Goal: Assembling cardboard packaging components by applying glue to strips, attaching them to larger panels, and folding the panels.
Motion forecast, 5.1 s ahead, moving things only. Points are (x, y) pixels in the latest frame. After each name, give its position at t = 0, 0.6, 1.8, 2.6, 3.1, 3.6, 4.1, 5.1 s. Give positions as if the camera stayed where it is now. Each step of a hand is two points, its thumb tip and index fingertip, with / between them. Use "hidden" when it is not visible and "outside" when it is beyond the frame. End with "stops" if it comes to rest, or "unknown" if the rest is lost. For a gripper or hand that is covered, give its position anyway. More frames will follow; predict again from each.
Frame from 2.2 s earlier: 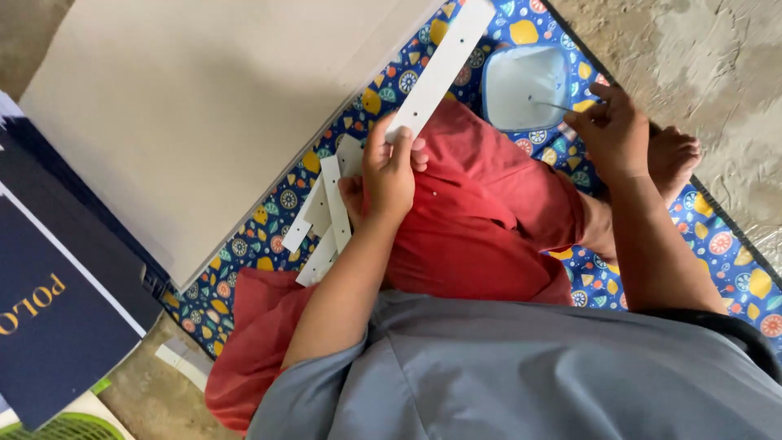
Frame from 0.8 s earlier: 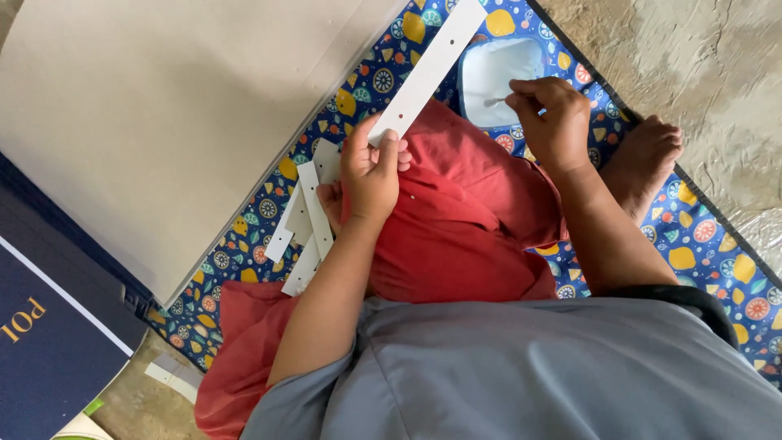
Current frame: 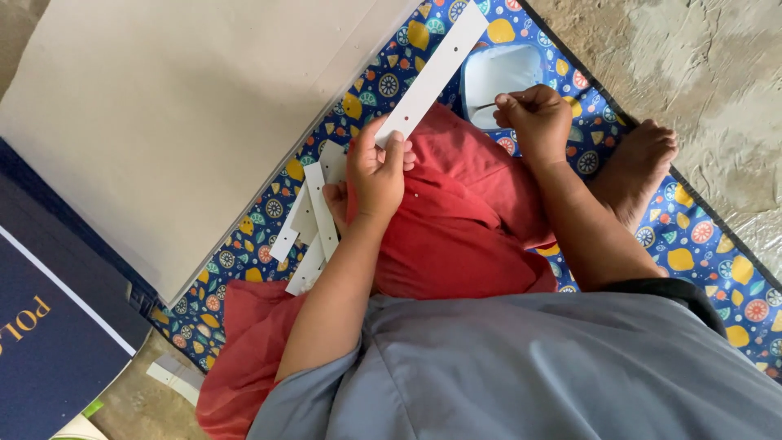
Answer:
white cardboard strip with two holes: (433, 73) (435, 77) (437, 83) (444, 88) (438, 87) (446, 88) (446, 93) (341, 113)
thin glue applicator stick: (486, 106) (473, 104) (452, 108) (441, 119) (453, 122) (448, 127) (476, 81) (480, 139)
left hand: (398, 135)/(392, 117) (401, 136)/(396, 118) (400, 140)/(397, 119) (401, 147)/(399, 124) (395, 145)/(395, 125) (398, 145)/(398, 125) (404, 147)/(402, 125) (345, 192)/(341, 196)
right hand: (503, 95)/(515, 102) (484, 98)/(499, 102) (485, 106)/(502, 110) (459, 131)/(479, 127) (477, 123)/(488, 123) (467, 131)/(481, 128) (506, 86)/(524, 84) (401, 160)/(402, 128)

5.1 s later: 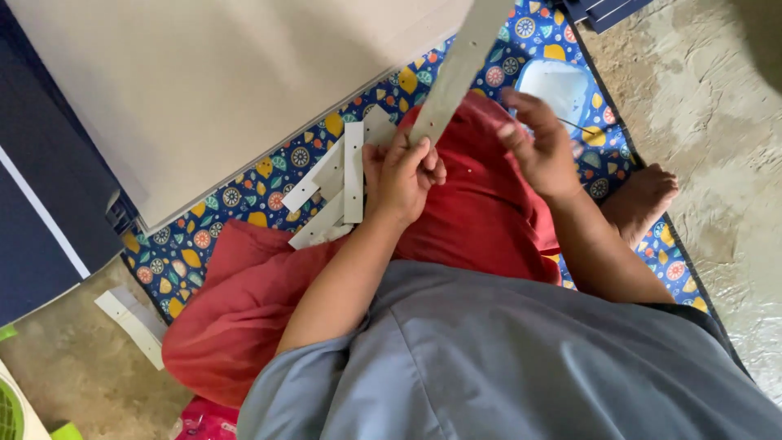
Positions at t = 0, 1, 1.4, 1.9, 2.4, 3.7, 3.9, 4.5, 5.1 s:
white cardboard strip with two holes: (458, 67) (214, 95) (251, 66) (263, 65) (258, 104) (185, 164) (183, 169) (177, 167) (185, 160)
large beige cardboard panel: (226, 79) (226, 79) (226, 79) (313, 107) (315, 110) (322, 96) stops
left hand: (426, 141)/(422, 143) (195, 212)/(177, 216) (230, 193)/(203, 177) (211, 184)/(208, 183) (212, 189)/(216, 189) (205, 199)/(213, 192) (203, 200)/(214, 193) (204, 200)/(213, 194) (200, 202)/(205, 192)
right hand: (498, 124)/(503, 100) (231, 136)/(214, 108) (264, 106)/(258, 87) (275, 101)/(267, 81) (273, 137)/(261, 115) (199, 183)/(199, 176) (194, 184)/(197, 180) (189, 185)/(190, 177) (190, 172)/(196, 170)

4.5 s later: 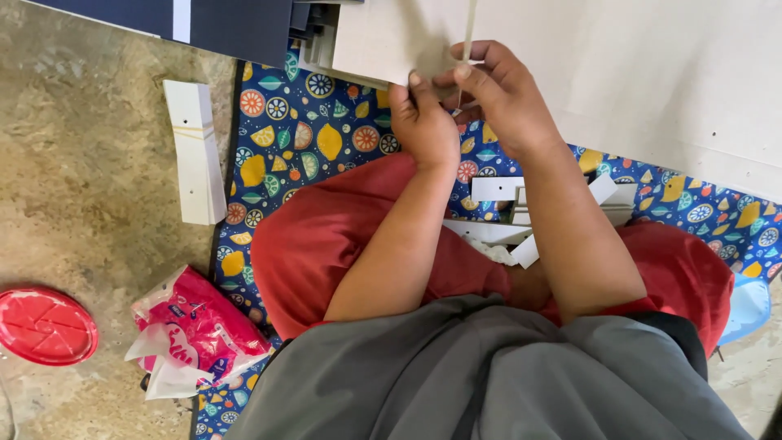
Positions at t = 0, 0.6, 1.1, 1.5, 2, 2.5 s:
white cardboard strip with two holes: (469, 31) (481, 30) (479, 55) (467, 88) (469, 65) (456, 106)
large beige cardboard panel: (574, 67) (578, 70) (569, 70) (562, 78) (553, 77) (551, 83)
left hand: (417, 80)/(427, 78) (420, 84)/(426, 70) (405, 91)/(411, 89) (389, 105)/(393, 93) (382, 97)/(397, 90) (399, 94)/(404, 95)
right hand: (462, 74)/(456, 53) (481, 61)/(464, 48) (506, 121)/(531, 66) (509, 122)/(520, 89) (503, 116)/(526, 83) (494, 136)/(501, 103)

